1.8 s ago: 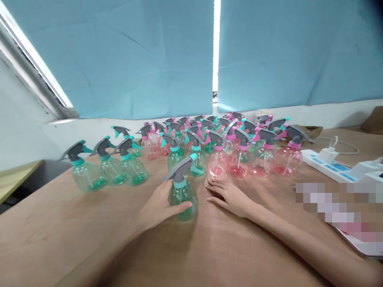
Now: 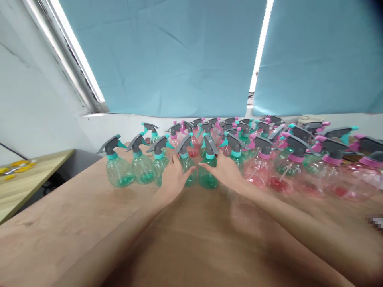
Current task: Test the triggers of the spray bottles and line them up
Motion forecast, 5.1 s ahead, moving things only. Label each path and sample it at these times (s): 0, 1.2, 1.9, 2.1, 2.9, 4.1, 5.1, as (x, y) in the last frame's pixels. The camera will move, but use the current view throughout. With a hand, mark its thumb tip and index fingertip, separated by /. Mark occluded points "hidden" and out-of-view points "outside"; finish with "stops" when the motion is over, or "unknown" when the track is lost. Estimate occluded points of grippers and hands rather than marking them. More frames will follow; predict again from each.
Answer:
green spray bottle: (209, 170) (206, 173) (207, 178) (209, 181) (214, 194) (243, 211) (244, 210)
left hand: (193, 167)/(179, 154) (188, 172)/(180, 181) (192, 166)/(171, 159) (194, 166)/(176, 157) (222, 194)/(211, 165) (257, 195)/(264, 193) (262, 196)/(269, 192)
right hand: (202, 163)/(214, 154) (193, 172)/(212, 162) (195, 180)/(211, 166) (197, 184)/(212, 170) (209, 211)/(217, 178) (259, 236)/(250, 195) (258, 232)/(250, 193)

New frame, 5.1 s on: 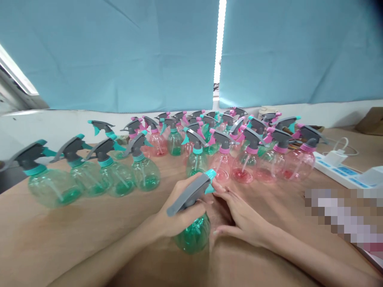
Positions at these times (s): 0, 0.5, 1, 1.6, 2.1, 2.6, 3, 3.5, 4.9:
green spray bottle: (191, 223) (193, 223) (193, 224) (193, 224) (193, 223) (195, 223) (199, 220) (200, 220) hidden
left hand: (208, 206)/(215, 199) (207, 206)/(212, 198) (207, 207)/(214, 198) (207, 205)/(213, 201) (205, 203)/(218, 199) (204, 201)/(214, 202) (205, 195)/(216, 177) (214, 198)/(215, 174) unknown
right hand: (216, 235)/(211, 193) (217, 234)/(213, 194) (217, 233)/(213, 195) (216, 232)/(213, 194) (215, 233)/(214, 196) (216, 231)/(213, 196) (216, 230)/(214, 194) (217, 227)/(214, 195) (217, 224)/(214, 196)

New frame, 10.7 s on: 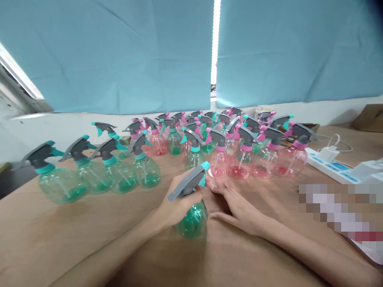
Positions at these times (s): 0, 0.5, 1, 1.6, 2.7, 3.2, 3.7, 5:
green spray bottle: (191, 211) (192, 212) (192, 210) (185, 216) (170, 168) (169, 164) stops
green spray bottle: (195, 158) (195, 158) (195, 158) (195, 158) (195, 158) (195, 158) (194, 162) (210, 215)
left hand: (202, 196)/(202, 191) (201, 198)/(205, 191) (209, 189)/(210, 173) (197, 201)/(197, 177) (163, 224)/(170, 214) (161, 221)/(169, 213) (158, 213)/(164, 211) (220, 199)/(219, 187)
right hand: (214, 217)/(210, 189) (214, 217)/(211, 189) (210, 230)/(206, 191) (180, 240)/(191, 188) (168, 178)/(172, 157) (184, 169)/(190, 166) (190, 165)/(201, 148) (206, 241)/(201, 188)

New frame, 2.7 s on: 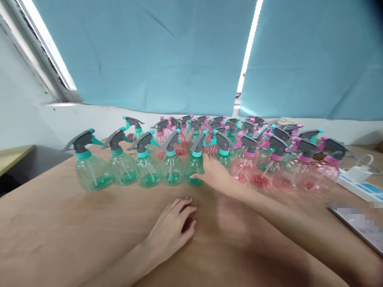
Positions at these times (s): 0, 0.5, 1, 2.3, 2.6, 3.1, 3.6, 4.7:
green spray bottle: (223, 159) (223, 159) (221, 163) (253, 216) (259, 215) (257, 215) (241, 221) (240, 216)
left hand: (191, 221)/(197, 212) (190, 217)/(196, 211) (188, 209)/(192, 208) (267, 200)/(261, 189) (274, 201)/(268, 186) (275, 208)/(265, 191) (265, 203)/(265, 188) (247, 201)/(252, 196)
right hand: (193, 176)/(199, 156) (218, 168)/(221, 166) (218, 165)/(228, 150) (249, 242)/(237, 188) (258, 245)/(240, 185) (256, 248)/(239, 192) (238, 264)/(222, 196) (257, 214)/(248, 190)

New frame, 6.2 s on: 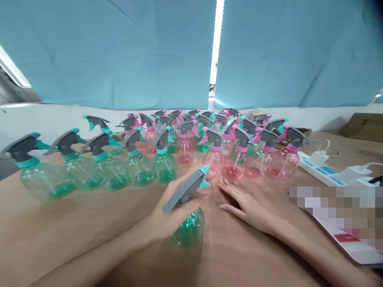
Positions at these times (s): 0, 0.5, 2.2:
left hand: (200, 200)/(211, 176) (201, 201)/(213, 187) (200, 198)/(206, 193)

